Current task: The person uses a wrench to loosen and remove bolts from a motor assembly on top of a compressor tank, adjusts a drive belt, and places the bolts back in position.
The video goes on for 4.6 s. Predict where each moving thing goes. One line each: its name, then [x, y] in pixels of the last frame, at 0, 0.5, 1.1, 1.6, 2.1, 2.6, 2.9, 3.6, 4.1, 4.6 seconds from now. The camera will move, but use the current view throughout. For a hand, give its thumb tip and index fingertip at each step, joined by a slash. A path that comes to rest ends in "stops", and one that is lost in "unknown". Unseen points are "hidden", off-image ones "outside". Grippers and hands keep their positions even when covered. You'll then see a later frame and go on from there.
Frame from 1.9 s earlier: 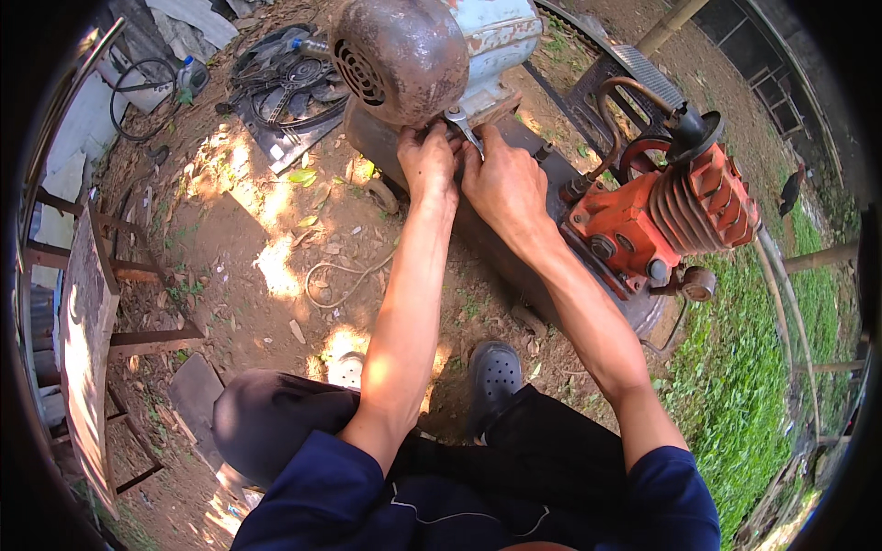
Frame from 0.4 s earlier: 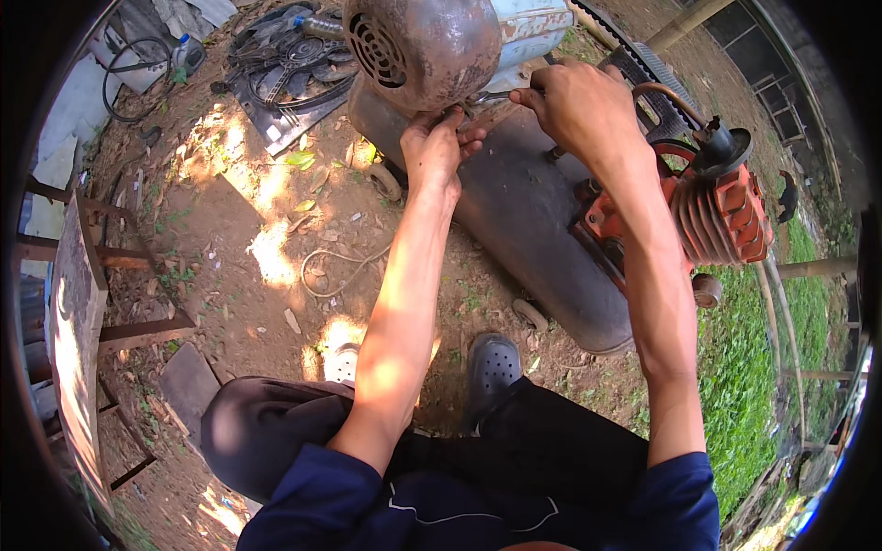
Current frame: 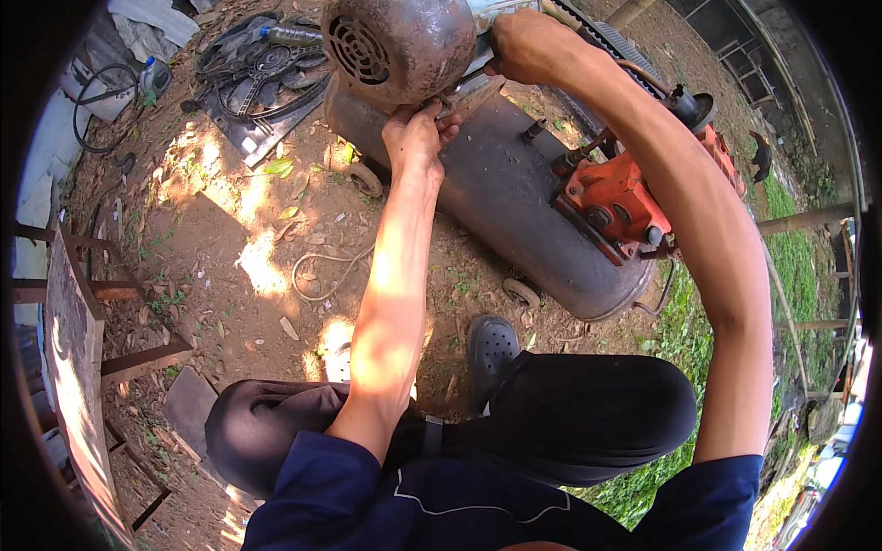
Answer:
silver combination wrench: [480, 63] [525, 68] [450, 136] [427, 134] [460, 133] [528, 114] [445, 137] [489, 115] [496, 122] [455, 133]
left hand: [435, 102]/[431, 98] [431, 102]/[428, 100] [424, 103]/[419, 102] [415, 106]/[414, 106] [421, 106]/[418, 106] stops
right hand: [488, 62]/[505, 51] [539, 83]/[552, 103] [455, 141]/[442, 150] [427, 127]/[420, 139] [464, 127]/[455, 133] [541, 131]/[536, 135] [443, 155]/[439, 154] [505, 114]/[497, 119] [515, 137]/[503, 133] [458, 152]/[453, 139]

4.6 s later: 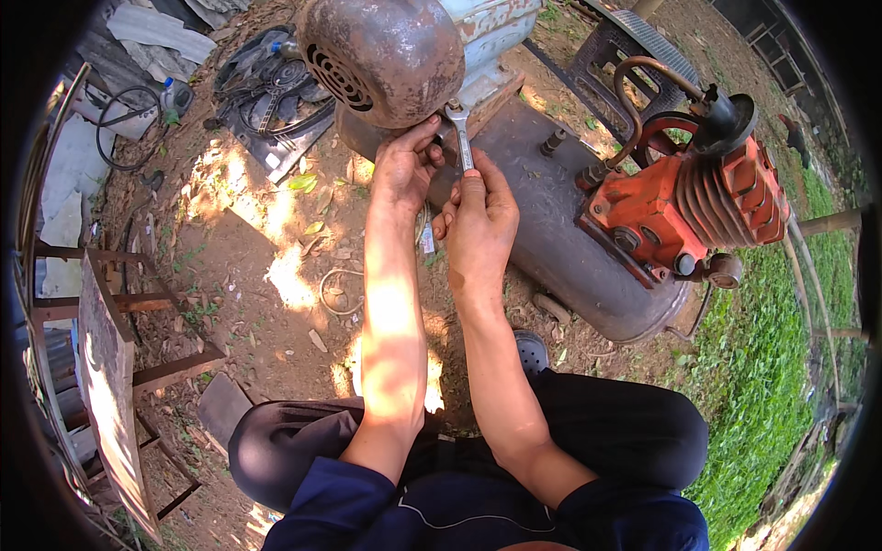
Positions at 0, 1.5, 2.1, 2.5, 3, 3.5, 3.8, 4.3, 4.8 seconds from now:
silver combination wrench: [466, 152] [491, 151] [490, 144] [513, 99] [514, 80] [501, 84] [526, 127] [498, 147] [480, 151]
right hand: [469, 173]/[466, 157] [510, 168]/[500, 155] [511, 155]/[504, 146] [558, 85]/[540, 94] [549, 59]/[535, 69] [522, 80]/[515, 65] [569, 124]/[565, 122] [526, 170]/[517, 162] [495, 174]/[491, 165]

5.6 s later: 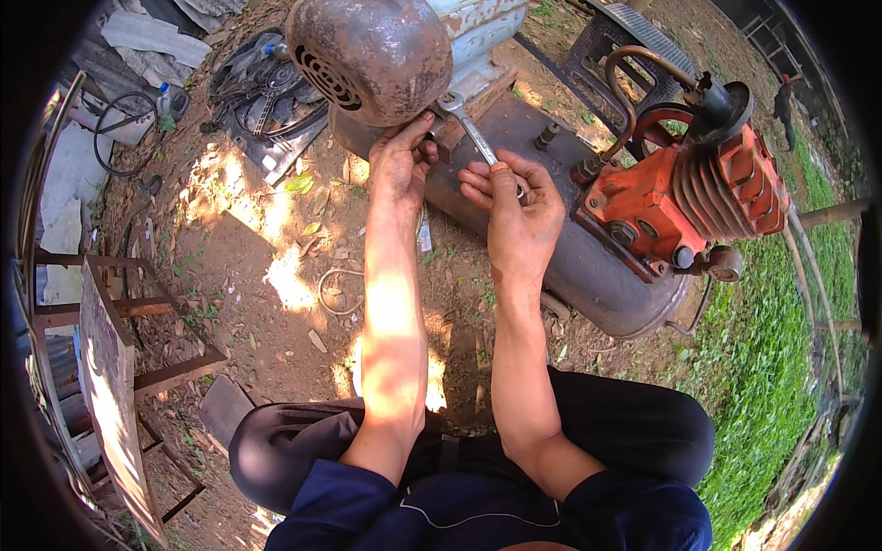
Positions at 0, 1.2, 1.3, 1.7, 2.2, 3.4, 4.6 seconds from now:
silver combination wrench: [482, 145] [496, 88] [493, 77] [525, 86] [472, 103] [475, 112] [481, 125]
left hand: [427, 119]/[421, 114] [429, 117]/[422, 113] [430, 118]/[423, 114] [430, 117]/[424, 112] [430, 118]/[428, 112] [429, 117]/[427, 109] [388, 112]/[426, 113]
right hand: [502, 166]/[497, 156] [526, 75]/[529, 69] [522, 63]/[526, 52] [557, 56]/[543, 49] [442, 103]/[461, 101] [447, 98]/[454, 95] [464, 115]/[455, 101]

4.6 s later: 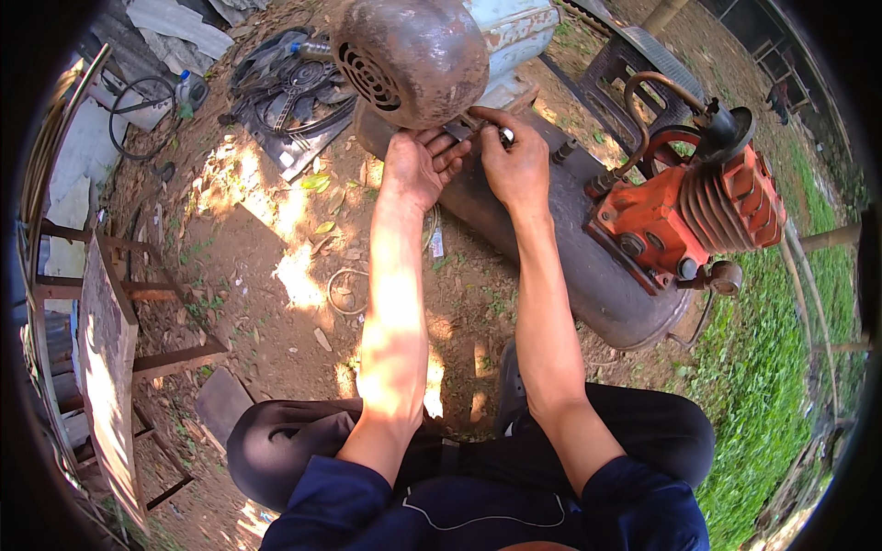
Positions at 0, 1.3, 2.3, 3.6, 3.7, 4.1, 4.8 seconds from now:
silver combination wrench: [506, 136] [534, 190] [445, 206] [457, 228] [458, 228] [456, 231] [465, 229]
small rusty bolt: hidden [443, 138] [392, 205] [418, 231] stops
small rusty nut: [471, 117] hidden [410, 197] [424, 227] stops
left hand: [416, 118]/[451, 122] [451, 144]/[448, 134] [385, 203]/[391, 201] [414, 236]/[411, 225] [418, 235]/[414, 225] [420, 235]/[417, 227] [418, 227]/[415, 218]
right hand: [491, 126]/[482, 113] [526, 148]/[515, 137] [412, 204]/[409, 192] [425, 231]/[428, 227] [426, 228]/[431, 227] [430, 217]/[432, 237] [430, 232]/[429, 221]

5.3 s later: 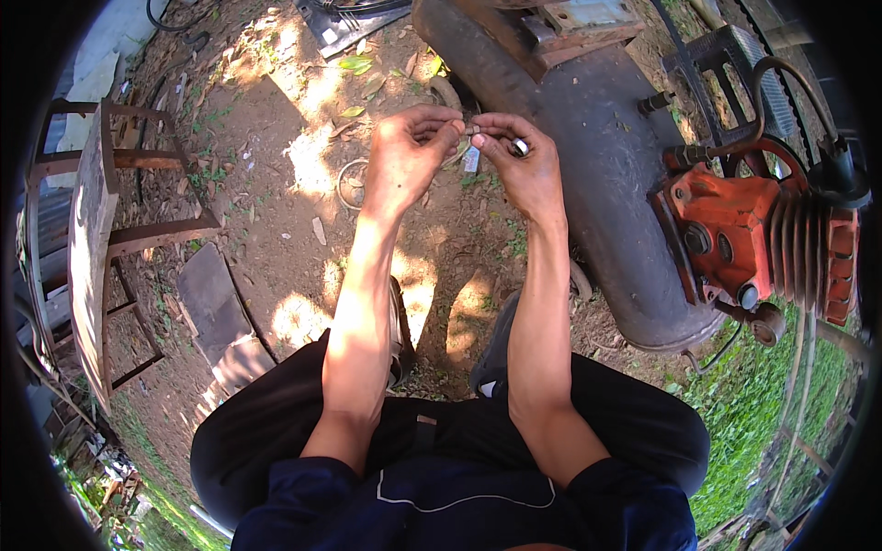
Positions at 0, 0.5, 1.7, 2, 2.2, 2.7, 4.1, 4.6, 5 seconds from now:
silver combination wrench: [520, 146] [519, 149] [512, 153] [518, 145] [515, 148] [506, 148] [474, 160] [422, 112] [431, 102]
small rusty bolt: [467, 129] [467, 131] [471, 130] [472, 132] [465, 129] [463, 132] [372, 43] hidden hidden
left hand: [458, 126]/[457, 118] [459, 128]/[456, 116] [468, 130]/[465, 119] [465, 127]/[463, 117] [459, 126]/[458, 116] [458, 132]/[456, 124] [366, 52]/[369, 48] [360, 54]/[355, 55] [370, 72]/[360, 60]
right hand: [474, 140]/[479, 124] [473, 143]/[477, 128] [478, 127]/[478, 142] [485, 119]/[478, 144] [476, 123]/[472, 128] [467, 141]/[475, 141] [450, 140]/[454, 159] [392, 76]/[394, 96] [376, 59]/[388, 75]

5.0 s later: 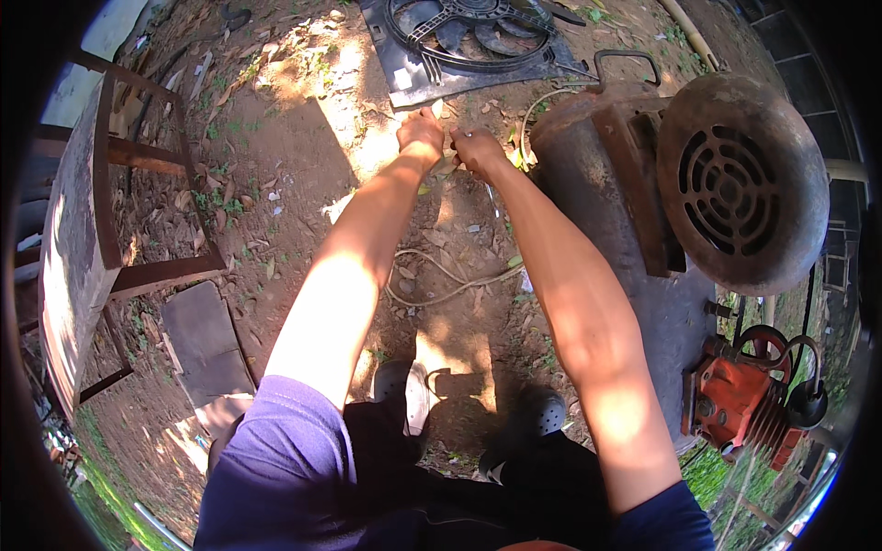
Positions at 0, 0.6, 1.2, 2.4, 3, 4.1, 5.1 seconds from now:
silver combination wrench: [491, 197] [476, 199] [579, 277] [722, 258] [728, 272] [689, 285] [721, 252]
blue electric motor with rusty fan cover: [744, 182] [744, 182] [744, 182] [756, 168] [785, 214] [780, 200] [827, 274]
left hand: [424, 134]/[414, 115] [423, 124]/[416, 127] [545, 47]/[518, 59] [722, 75]/[694, 94] [733, 265]/[701, 72] [740, 248]/[688, 79] [780, 276]/[816, 283]
right hand: [443, 129]/[449, 150] [440, 136]/[443, 158] [565, 217]/[551, 237] [771, 204]/[766, 200] [773, 241]/[726, 241] [707, 297]/[694, 285] [723, 285]/[718, 258]

